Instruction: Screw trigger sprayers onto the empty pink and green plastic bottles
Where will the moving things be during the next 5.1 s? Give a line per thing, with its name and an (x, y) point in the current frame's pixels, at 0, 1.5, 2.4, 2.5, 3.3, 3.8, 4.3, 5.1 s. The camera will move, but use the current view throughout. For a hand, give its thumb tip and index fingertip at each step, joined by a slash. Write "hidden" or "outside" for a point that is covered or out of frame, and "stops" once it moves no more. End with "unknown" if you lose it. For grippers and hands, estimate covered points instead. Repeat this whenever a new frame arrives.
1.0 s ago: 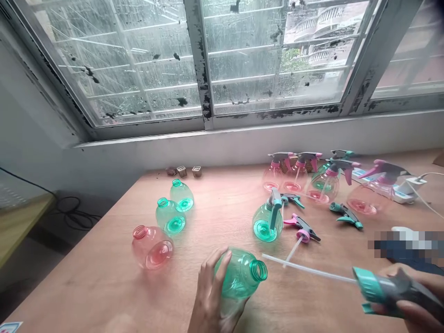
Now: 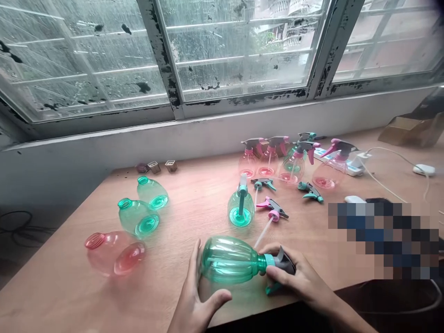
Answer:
green plastic bottle: (230, 260) (237, 271) stops
teal and gray trigger sprayer: (280, 267) (286, 267) stops
left hand: (225, 286)/(199, 241) (237, 302)/(207, 242) (237, 306)/(210, 243) (234, 299)/(210, 243) (235, 296)/(208, 240) (236, 296)/(207, 239) (232, 293)/(204, 240) (232, 292)/(209, 240)
right hand: (267, 269)/(260, 261) (270, 272)/(265, 257) (272, 274)/(267, 256) (272, 273)/(267, 255) (273, 266)/(268, 253) (272, 268)/(268, 255) stops

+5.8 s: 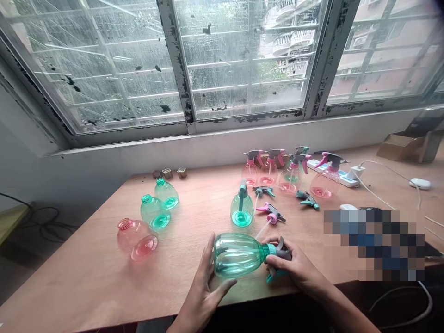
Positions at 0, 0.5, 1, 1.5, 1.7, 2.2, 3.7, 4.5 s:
left hand: (233, 278)/(213, 235) (235, 278)/(212, 234) (234, 276)/(211, 234) (234, 277)/(209, 234) (238, 291)/(208, 236) (237, 290)/(212, 237) (236, 279)/(217, 234) (232, 278)/(213, 235)

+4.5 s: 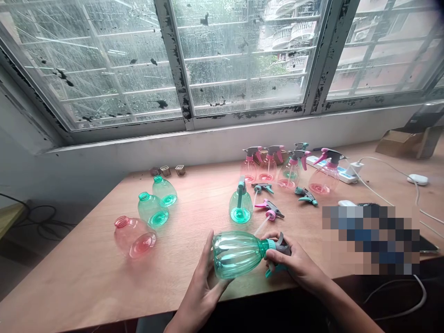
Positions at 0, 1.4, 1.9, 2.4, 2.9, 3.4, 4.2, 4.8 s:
left hand: (230, 274)/(211, 232) (230, 270)/(214, 232) (232, 270)/(216, 232) (225, 267)/(215, 234) (229, 272)/(214, 231) (233, 275)/(213, 230) (226, 270)/(212, 230) (228, 270)/(214, 233)
right hand: (266, 252)/(264, 242) (265, 254)/(263, 244) (264, 254)/(263, 247) (264, 256)/(264, 245) (264, 253)/(263, 244) (266, 251)/(264, 242) (259, 257)/(258, 249) (260, 255)/(258, 246)

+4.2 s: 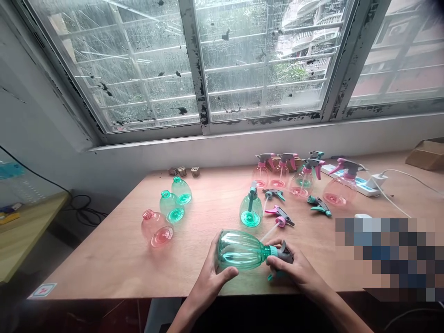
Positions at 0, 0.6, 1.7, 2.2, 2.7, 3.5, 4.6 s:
left hand: (236, 265)/(224, 229) (237, 265)/(226, 232) (242, 271)/(224, 230) (242, 269)/(225, 230) (242, 272)/(222, 230) stops
right hand: (268, 258)/(267, 251) (268, 256)/(266, 249) (270, 256)/(269, 249) (271, 257)/(271, 250) (272, 257)/(271, 250) (275, 253)/(274, 246) (277, 252)/(275, 245)

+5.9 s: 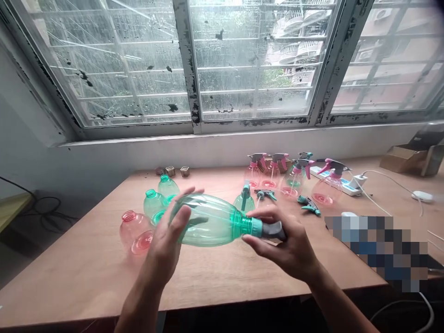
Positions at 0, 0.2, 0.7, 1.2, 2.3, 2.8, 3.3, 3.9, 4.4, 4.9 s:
green plastic bottle: (210, 221) (209, 219) (203, 222) (189, 232) (204, 233) (205, 232) (212, 222) (209, 231) (206, 224) (215, 209)
teal and gray trigger sprayer: (269, 228) (265, 228) (259, 229) (247, 231) (271, 225) (271, 227) (267, 225) (272, 222) (268, 227) (272, 229)
left hand: (185, 202)/(195, 188) (205, 232)/(190, 186) (164, 211)/(187, 192) unknown
right hand: (244, 237)/(249, 219) (249, 215)/(248, 222) (237, 242)/(240, 223) (232, 230)/(233, 227) (250, 232)/(248, 221) (248, 235)/(247, 223) (249, 211)/(250, 223) (248, 228)/(250, 218) (254, 221)/(249, 224) (257, 210)/(256, 228)

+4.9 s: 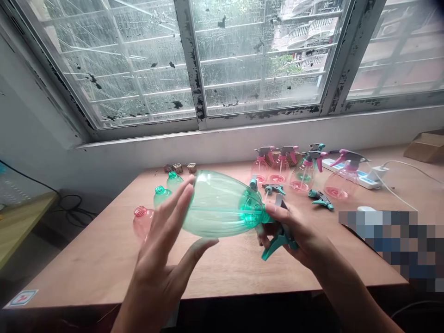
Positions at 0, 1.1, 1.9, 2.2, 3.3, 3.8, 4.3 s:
green plastic bottle: (221, 204) (199, 249) (204, 237) (209, 233) (201, 233) (234, 190) (245, 176)
teal and gray trigger sprayer: (280, 225) (291, 280) (271, 233) (285, 236) (269, 232) (261, 179) (258, 158)
left hand: (210, 239)/(190, 192) (125, 279)/(174, 192) unknown
right hand: (264, 205)/(263, 223) (245, 289)/(257, 251) (253, 226)/(251, 239) (255, 237)/(257, 231) (260, 215)/(248, 234) unknown

